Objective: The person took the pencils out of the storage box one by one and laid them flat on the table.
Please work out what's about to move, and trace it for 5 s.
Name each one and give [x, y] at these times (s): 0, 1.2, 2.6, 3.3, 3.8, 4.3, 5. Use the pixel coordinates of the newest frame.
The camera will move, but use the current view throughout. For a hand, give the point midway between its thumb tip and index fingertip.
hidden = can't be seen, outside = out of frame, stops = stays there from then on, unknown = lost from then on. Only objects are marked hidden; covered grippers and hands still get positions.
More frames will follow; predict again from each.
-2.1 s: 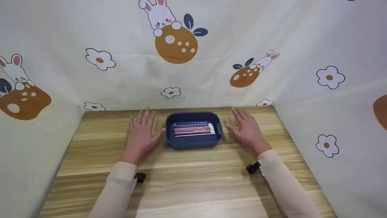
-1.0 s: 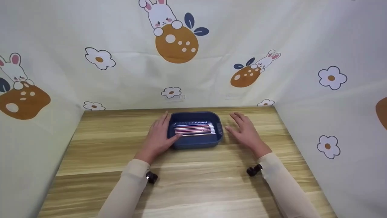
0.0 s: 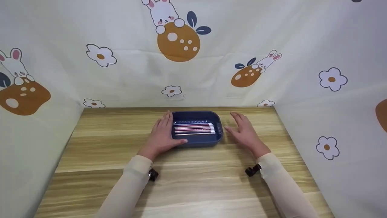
yellow striped pencil: [195, 134] [195, 134] [194, 135] [194, 135] [196, 131] [207, 124] [225, 116]
right hand: [225, 122] [198, 131] [189, 138] [189, 137] [193, 133] [203, 126] [220, 119]

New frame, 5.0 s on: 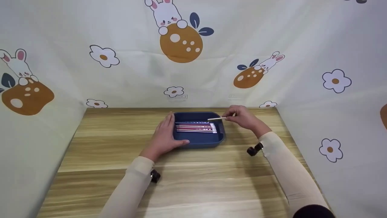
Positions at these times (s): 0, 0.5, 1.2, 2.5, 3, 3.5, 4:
yellow striped pencil: [227, 117] [237, 115] [243, 116] [242, 122] stops
right hand: [222, 120] [232, 117] [238, 118] [237, 123] [237, 124] [237, 124] [235, 121]

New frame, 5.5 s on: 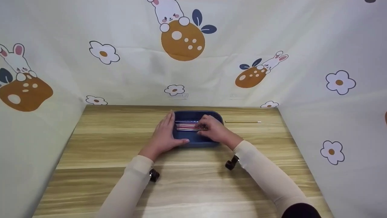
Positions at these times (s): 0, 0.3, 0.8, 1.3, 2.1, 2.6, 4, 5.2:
blue striped pencil: [197, 130] [197, 130] [197, 130] [197, 131] [196, 133] [197, 131] [206, 126] [232, 123]
right hand: [194, 132] [191, 133] [191, 134] [192, 134] [192, 134] [193, 134] [206, 129] [229, 126]

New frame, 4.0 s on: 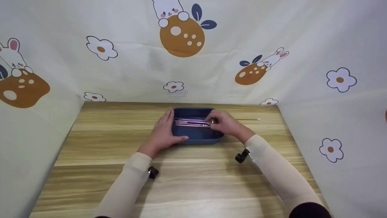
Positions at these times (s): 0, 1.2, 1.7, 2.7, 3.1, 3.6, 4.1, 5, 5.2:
blue striped pencil: [206, 124] [232, 121] [240, 120] [244, 119] [245, 120] stops
right hand: [205, 126] [229, 123] [237, 122] [244, 121] [242, 122] [240, 123] stops

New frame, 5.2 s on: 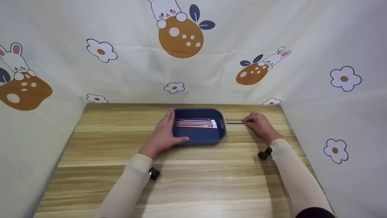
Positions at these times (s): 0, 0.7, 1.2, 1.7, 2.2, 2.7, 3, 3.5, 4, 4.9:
right hand: [241, 125] [237, 121] [218, 119] [201, 126] [196, 128] [194, 129] [194, 130] [194, 131] [194, 131] [195, 128]

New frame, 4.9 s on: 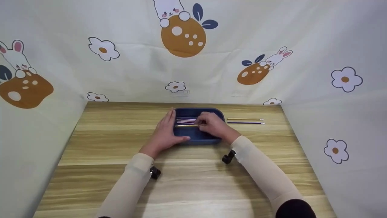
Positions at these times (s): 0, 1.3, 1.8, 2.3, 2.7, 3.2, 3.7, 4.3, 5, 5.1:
orange striped pencil: [197, 125] [223, 119] [233, 119] [244, 119] [249, 119] [248, 121] [248, 125] stops
right hand: [196, 127] [223, 122] [233, 122] [243, 121] [249, 122] [250, 123] [248, 127] stops

